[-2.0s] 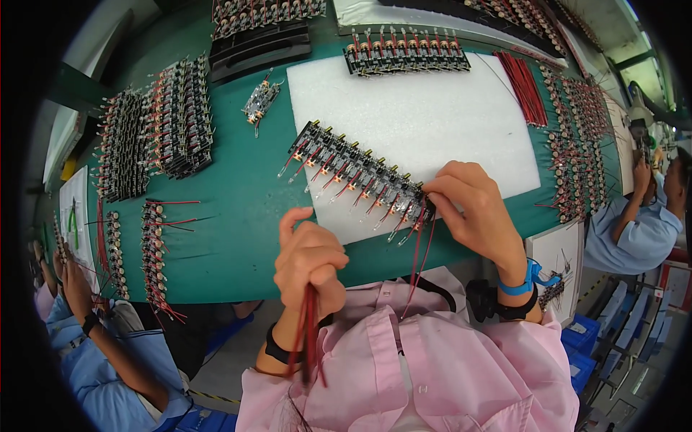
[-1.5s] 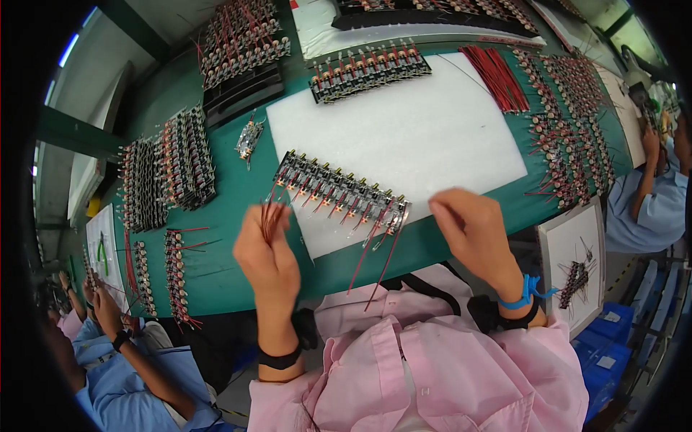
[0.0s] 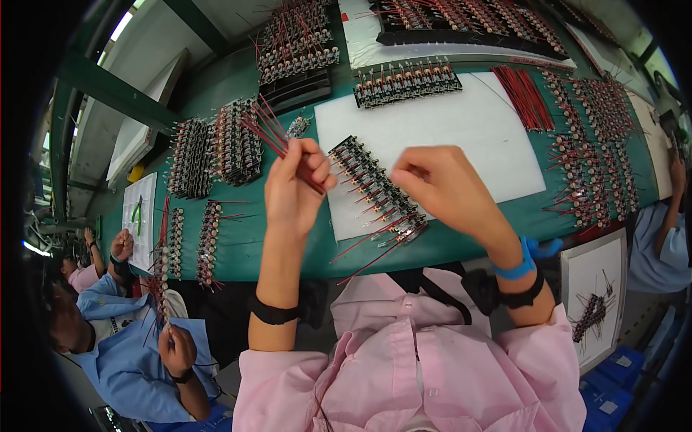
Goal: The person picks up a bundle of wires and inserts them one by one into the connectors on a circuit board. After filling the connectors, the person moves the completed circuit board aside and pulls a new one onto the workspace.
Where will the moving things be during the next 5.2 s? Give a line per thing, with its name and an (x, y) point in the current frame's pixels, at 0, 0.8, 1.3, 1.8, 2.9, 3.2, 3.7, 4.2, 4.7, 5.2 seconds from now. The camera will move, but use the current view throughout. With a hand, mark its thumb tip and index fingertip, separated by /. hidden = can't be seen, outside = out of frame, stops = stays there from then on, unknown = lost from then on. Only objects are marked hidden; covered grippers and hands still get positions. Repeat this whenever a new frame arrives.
bundle of red and black wires: (285, 149) (319, 161) (315, 172) (322, 181) (318, 226) (320, 227) (314, 240) (328, 239) (337, 244) (343, 241)
circuit board strip: (375, 188) (375, 188) (375, 188) (375, 188) (376, 185) (375, 186) (379, 193) (360, 190) (371, 192) (371, 191)
single red and black wire: hidden (342, 103) (370, 121) (371, 122) (462, 157) (461, 159) (464, 164) (466, 166) (469, 168) (472, 171)
left hand: (292, 143)/(315, 148) (343, 170)/(351, 178) (340, 185)/(347, 188) (344, 191)/(346, 193) (337, 213)/(356, 213) (339, 214)/(357, 213) (331, 217)/(350, 217) (335, 215)/(352, 215) (346, 229)/(354, 213) (347, 230)/(356, 217)
right hand: (401, 172)/(408, 174) (350, 166)/(355, 172) (345, 176)/(352, 179) (355, 187)/(361, 189) (427, 199)/(433, 202) stops

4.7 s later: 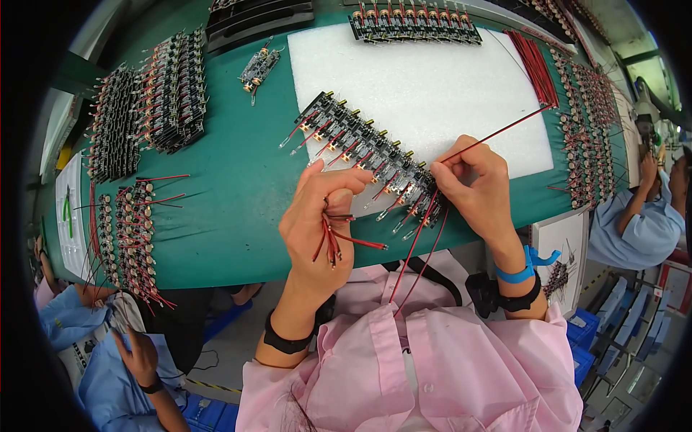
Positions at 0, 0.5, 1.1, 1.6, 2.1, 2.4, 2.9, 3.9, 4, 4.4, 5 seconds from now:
bundle of red and black wires: (329, 230) (336, 225) (347, 225) (356, 221) (355, 219) (354, 216) (345, 214) (312, 215) (307, 218) (279, 257) (277, 133)
single red and black wire: (493, 134) (497, 138) (498, 140) (493, 136) (495, 134) (487, 120) (479, 120) (410, 99) (383, 129) (378, 211) (387, 242)
left hand: (337, 206)/(354, 185) (338, 207)/(356, 190) (347, 202)/(360, 182) (348, 202)/(361, 180) (346, 205)/(361, 181) (347, 200)/(360, 181) (347, 199)/(360, 180) (340, 188)/(351, 193) (338, 189)/(349, 193) (313, 207)/(329, 201) (271, 123)/(307, 134)
right hand: (438, 166)/(444, 168) (438, 163)/(445, 167) (440, 162)/(447, 168) (442, 165)/(450, 169) (441, 166)/(448, 169) (440, 165)/(445, 164) (439, 165)/(440, 160) (446, 174)/(438, 161) (446, 175)/(435, 165) (443, 180)/(429, 170) (456, 182)/(437, 167)

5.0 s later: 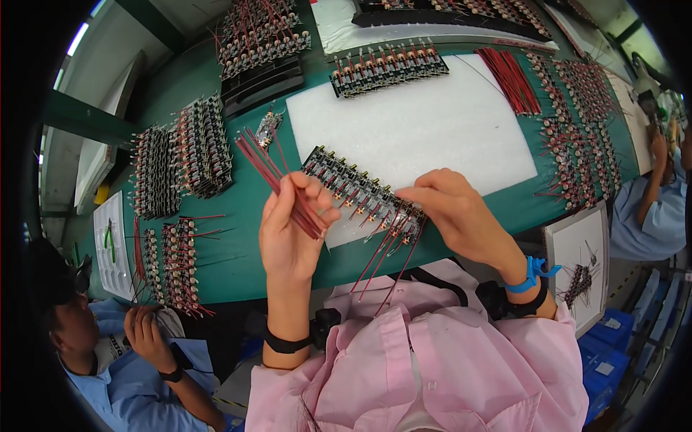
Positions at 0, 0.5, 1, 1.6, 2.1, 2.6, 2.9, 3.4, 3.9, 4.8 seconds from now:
bundle of red and black wires: (281, 186) (303, 150) (332, 172) (346, 184) (336, 198) (268, 262) (299, 268) (301, 265) (303, 266) (278, 212)
single red and black wire: hidden (313, 124) (362, 107) (374, 114) (394, 132) (423, 133) (437, 139) (444, 144) (446, 146) (398, 258)
left hand: (277, 179)/(302, 185) (326, 154)/(346, 157) (352, 190)/(354, 193) (354, 198)/(351, 199) (344, 206)/(342, 211) (296, 237)/(304, 252) (314, 236)/(319, 246) (316, 233)/(320, 244) (318, 230)/(321, 243) (293, 219)/(304, 221)
right hand: (431, 205)/(409, 195) (347, 188)/(351, 196) (362, 174)/(360, 178) (364, 189)/(362, 188) (370, 200)/(371, 201) (403, 189)/(407, 187) (407, 191)/(412, 189) (411, 190)/(415, 189) (411, 192)/(415, 191) (413, 201)/(400, 194)

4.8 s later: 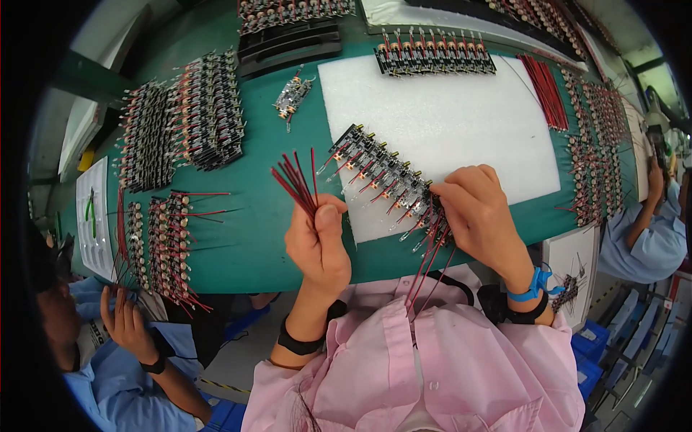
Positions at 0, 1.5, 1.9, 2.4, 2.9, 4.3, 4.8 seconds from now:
bundle of red and black wires: (304, 194) (300, 260) (275, 332) (342, 370) (374, 370) (380, 339) (341, 324)
left hand: (324, 205)/(333, 207) (308, 264)/(347, 263) (288, 347)/(305, 322) (259, 413)/(304, 395) outside/(344, 422) (332, 360)/(328, 364) (364, 358)/(391, 336)
right hand: (451, 199)/(441, 190) (370, 273)/(361, 265) (315, 308)/(294, 284) (354, 342)/(368, 331) (372, 375)/(380, 362) (406, 346)/(419, 335) (372, 327)/(375, 323)

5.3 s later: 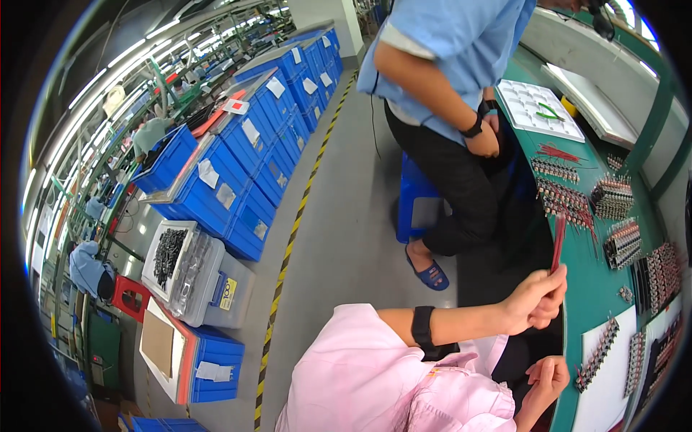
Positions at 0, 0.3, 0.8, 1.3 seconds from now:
bundle of red and black wires: (557, 254) (586, 340) (590, 340) (619, 258)
left hand: (558, 267)/(549, 304) (582, 356)/(569, 377) (594, 362)/(586, 380) (619, 274)/(612, 294)
right hand: (550, 358)/(541, 364) (560, 374)/(557, 370) (569, 380)/(574, 375) (594, 392)/(592, 391)

